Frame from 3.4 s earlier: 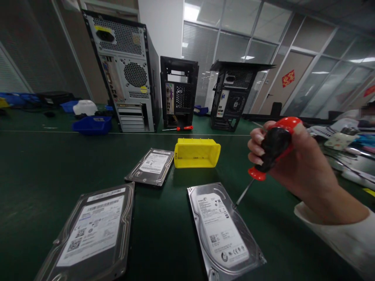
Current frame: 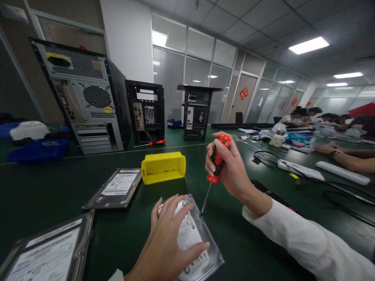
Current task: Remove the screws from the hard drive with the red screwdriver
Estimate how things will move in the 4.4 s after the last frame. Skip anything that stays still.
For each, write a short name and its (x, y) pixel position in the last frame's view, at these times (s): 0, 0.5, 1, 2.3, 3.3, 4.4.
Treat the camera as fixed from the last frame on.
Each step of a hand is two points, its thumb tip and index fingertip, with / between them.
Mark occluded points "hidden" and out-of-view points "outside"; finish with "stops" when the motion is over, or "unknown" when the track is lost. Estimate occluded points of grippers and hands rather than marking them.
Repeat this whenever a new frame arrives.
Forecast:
red and black screwdriver: (217, 164) (215, 163) (211, 165) (206, 166) (210, 167) (211, 167)
left hand: (198, 241)/(195, 208) (202, 224)/(203, 213) (204, 221)/(204, 216) (205, 217)/(205, 218) (201, 227)/(203, 213) (202, 227)/(203, 213)
right hand: (216, 143)/(215, 137) (215, 144)/(214, 139) (219, 144)/(209, 142) (204, 146)/(201, 142) (208, 148)/(206, 144) (206, 151)/(207, 145)

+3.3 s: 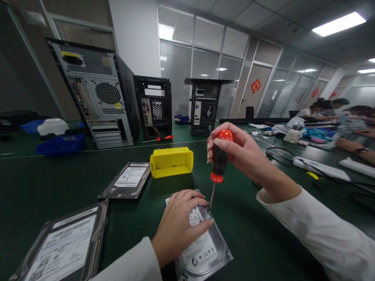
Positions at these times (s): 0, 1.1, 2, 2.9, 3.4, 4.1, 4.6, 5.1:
right hand: (218, 141)/(216, 137) (216, 144)/(217, 138) (209, 152)/(210, 137) (229, 129)/(208, 135) (227, 132)/(208, 137) (215, 146)/(215, 139) (219, 144)/(216, 141) (219, 142)/(210, 142)

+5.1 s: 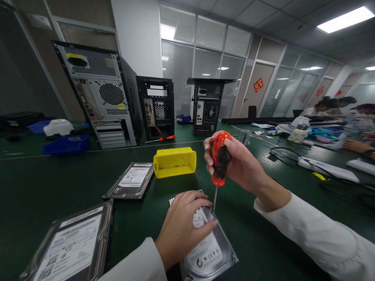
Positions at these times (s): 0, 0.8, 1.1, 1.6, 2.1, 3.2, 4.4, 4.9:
red and black screwdriver: (221, 164) (225, 161) (229, 162) (224, 163) (223, 164) (228, 161) (220, 159) (225, 161)
right hand: (225, 143)/(214, 142) (233, 130)/(217, 138) (223, 144)/(223, 140) (230, 137)/(220, 142) (232, 132)/(217, 140) (226, 142)/(222, 137) (228, 132)/(214, 136) (238, 127)/(219, 138)

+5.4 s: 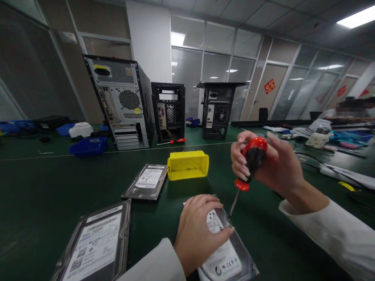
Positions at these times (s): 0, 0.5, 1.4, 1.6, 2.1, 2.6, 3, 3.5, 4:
red and black screwdriver: (249, 166) (246, 166) (248, 166) (245, 165) (242, 168) (246, 169) (250, 169) (245, 167) (246, 166)
right hand: (260, 139)/(244, 146) (258, 141)/(240, 147) (256, 145)/(246, 147) (258, 132)/(237, 145) (258, 138)/(236, 147) (257, 139)/(236, 148) (255, 145)/(238, 142) (257, 138)/(234, 140) (258, 135)/(237, 143)

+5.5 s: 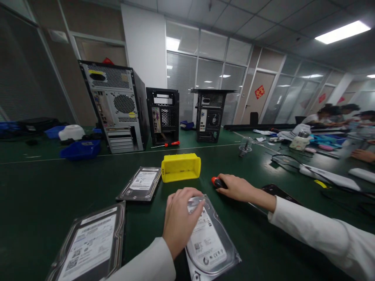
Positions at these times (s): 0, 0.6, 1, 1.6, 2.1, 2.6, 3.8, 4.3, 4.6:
red and black screwdriver: (226, 187) (227, 190) (228, 190) (229, 190) (232, 175) (239, 165) (232, 201) (228, 208) (226, 210)
left hand: (201, 200)/(204, 197) (181, 181)/(181, 175) (184, 174)/(182, 170) (186, 172)/(183, 170) (183, 218)/(182, 219) (189, 229)/(186, 230) outside/(199, 280) stops
right hand: (219, 187)/(218, 182) (211, 183)/(210, 177) (215, 183)/(214, 178) (222, 191)/(220, 184) (224, 177)/(220, 167) (234, 159)/(237, 149) (229, 204)/(230, 170) (223, 210)/(227, 175) (221, 219)/(224, 178)

